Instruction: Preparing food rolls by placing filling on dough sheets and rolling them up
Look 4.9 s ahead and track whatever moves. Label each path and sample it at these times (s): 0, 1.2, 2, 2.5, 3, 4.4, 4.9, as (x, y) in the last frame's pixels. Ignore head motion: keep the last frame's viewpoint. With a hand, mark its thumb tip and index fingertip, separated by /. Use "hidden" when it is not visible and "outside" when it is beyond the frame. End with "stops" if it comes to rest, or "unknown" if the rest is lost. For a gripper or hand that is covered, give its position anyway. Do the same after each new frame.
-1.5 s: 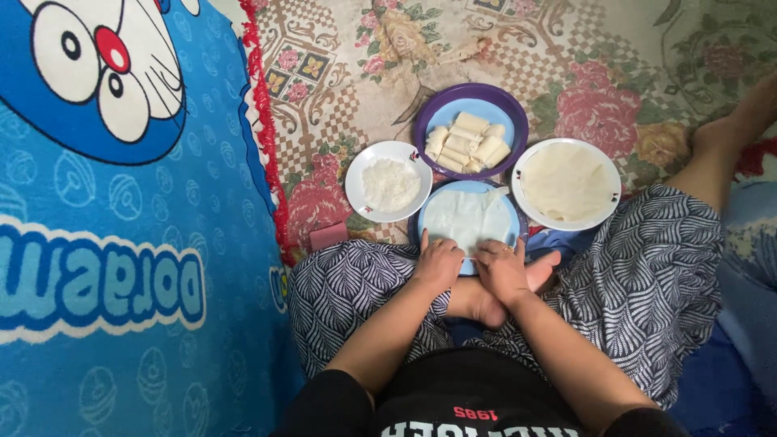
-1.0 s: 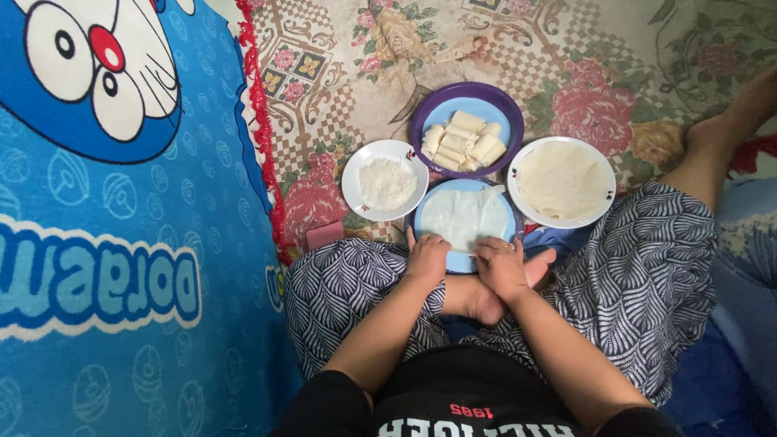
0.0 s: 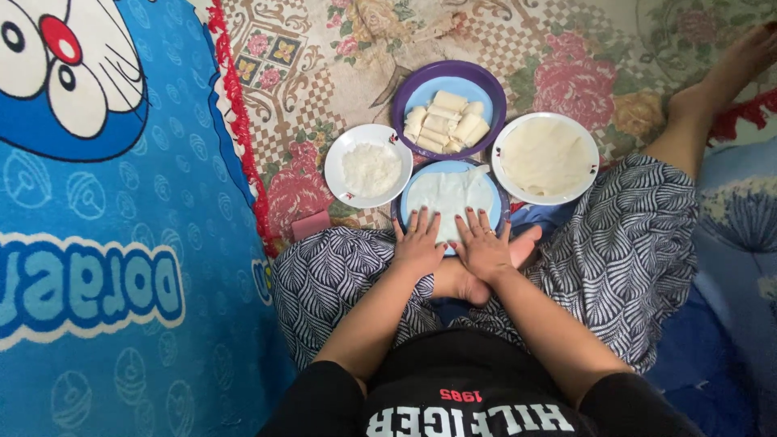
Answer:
thin white dough sheet: (449, 202) (449, 203) (450, 201) (453, 219) (454, 220) (453, 204) (451, 207)
left hand: (445, 242)/(437, 214) (440, 235)/(418, 210) (442, 235)/(424, 209) (421, 212)/(418, 197) (423, 204)/(421, 195) (431, 186)/(431, 181) (438, 176)/(438, 175)
right hand: (452, 242)/(457, 218) (461, 229)/(478, 205) (459, 234)/(474, 214) (474, 174)/(482, 169) (478, 166)/(475, 154) (465, 246)/(467, 219) (466, 252)/(466, 223)

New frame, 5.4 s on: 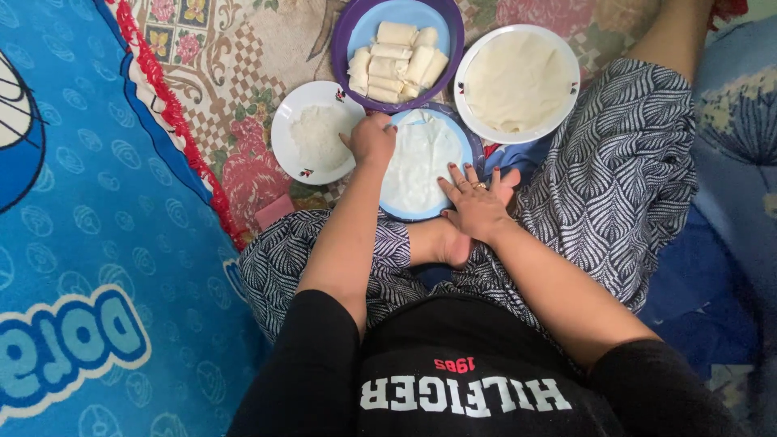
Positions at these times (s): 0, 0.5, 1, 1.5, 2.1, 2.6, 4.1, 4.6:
portion of white shredded filling: hidden hidden hidden hidden hidden (326, 150) (410, 186) (419, 191)
left hand: (391, 127)/(391, 122) (403, 124)/(402, 124) (395, 151)/(399, 155) (422, 168)/(410, 140) (335, 162)/(326, 148) (334, 155)/(333, 149) (411, 187)/(418, 178) (410, 191)/(415, 179)
right hand: (444, 215)/(441, 181) (445, 215)/(442, 181) (445, 215)/(441, 180) (446, 213)/(441, 178) (446, 188)/(448, 172) (450, 187)/(449, 175) (453, 182)/(453, 173) (436, 196)/(435, 175)

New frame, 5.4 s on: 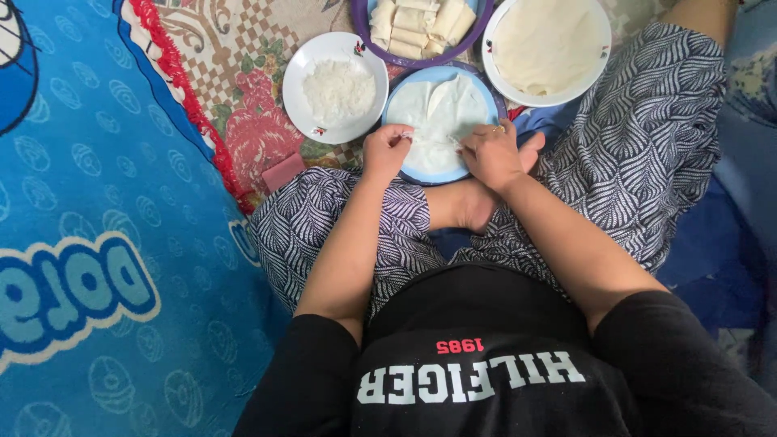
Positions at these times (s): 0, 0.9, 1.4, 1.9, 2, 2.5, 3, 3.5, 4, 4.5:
left hand: (407, 140)/(412, 131) (386, 119)/(390, 104) (431, 148)/(437, 139) (426, 153)/(428, 142) (426, 152)/(427, 138) (425, 153)/(441, 138) (436, 153)/(442, 145) (431, 147)/(437, 138) (446, 154)/(447, 159) (442, 163)/(439, 136)
right hand: (461, 152)/(463, 146) (455, 155)/(452, 150) (446, 158)/(447, 145) (463, 153)/(459, 147) (466, 151)/(463, 147) (456, 154)/(452, 149) (451, 158)/(442, 152) (451, 156)/(450, 136) (444, 160)/(443, 143) (449, 167)/(443, 140)

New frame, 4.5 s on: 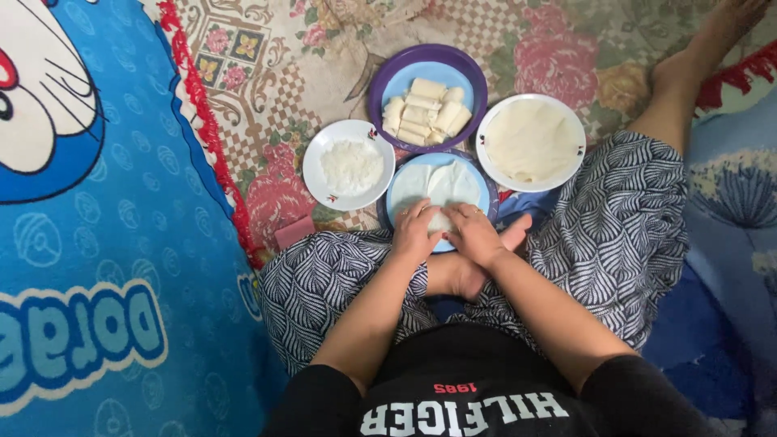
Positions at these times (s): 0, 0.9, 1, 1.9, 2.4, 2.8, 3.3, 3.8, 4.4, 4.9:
left hand: (441, 232)/(438, 207) (440, 235)/(438, 211) (440, 235)/(439, 211) (426, 216)/(414, 230) (418, 236)/(420, 210) (422, 228)/(424, 216) (416, 227)/(418, 218) (420, 232)/(416, 212) (416, 229)/(421, 217) (425, 226)/(424, 216)
right hand: (446, 236)/(442, 211) (443, 229)/(438, 220) (447, 230)/(440, 220) (452, 222)/(448, 213) (445, 231)/(449, 208) (438, 224)/(441, 215) (456, 225)/(447, 209) (462, 226)/(461, 211) (454, 224)/(455, 220) (445, 231)/(444, 220)

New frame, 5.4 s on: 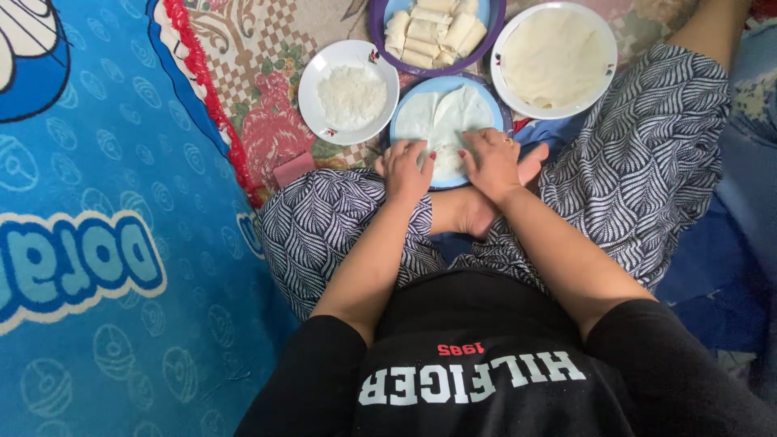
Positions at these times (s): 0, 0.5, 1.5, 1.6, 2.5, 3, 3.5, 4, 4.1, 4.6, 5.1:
portion of white shredded filling: hidden hidden hidden hidden hidden hidden hidden (352, 116) (352, 111) (358, 107) (449, 161)
left hand: (428, 156)/(425, 146) (437, 175)/(436, 152) (440, 176)/(438, 150) (440, 173)/(438, 150) (436, 159)/(430, 160) (384, 127)/(377, 115) (367, 129)/(364, 124) (361, 125)/(362, 123) (360, 121)/(362, 119) (367, 107)/(365, 97) (453, 155)/(457, 154)
right hand: (462, 153)/(464, 138) (451, 170)/(449, 152) (452, 168)/(456, 155) (453, 166)/(455, 148) (457, 157)/(465, 148) (456, 158)/(466, 155) (456, 156)/(468, 152) (456, 153)/(465, 148) (456, 152)/(466, 148) (461, 148)/(472, 152) (468, 148)/(467, 144)

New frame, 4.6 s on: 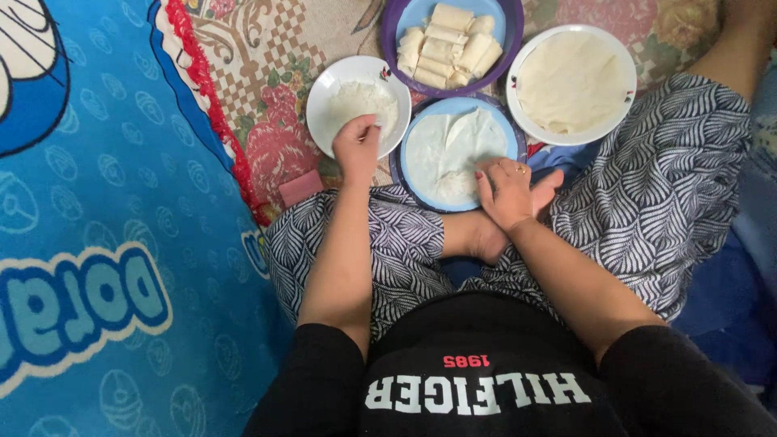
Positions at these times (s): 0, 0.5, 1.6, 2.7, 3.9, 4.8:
portion of white shredded filling: (370, 127) (461, 182) hidden hidden hidden hidden
left hand: (379, 127)/(377, 118) (466, 177)/(469, 175) (430, 194)/(431, 183) (424, 187)/(426, 176) (436, 190)/(437, 181) (436, 193)/(438, 168)
right hand: (476, 173)/(486, 176) (483, 173)/(482, 169) (461, 197)/(466, 174) (463, 188)/(453, 172) (473, 184)/(471, 179) (455, 201)/(465, 161)

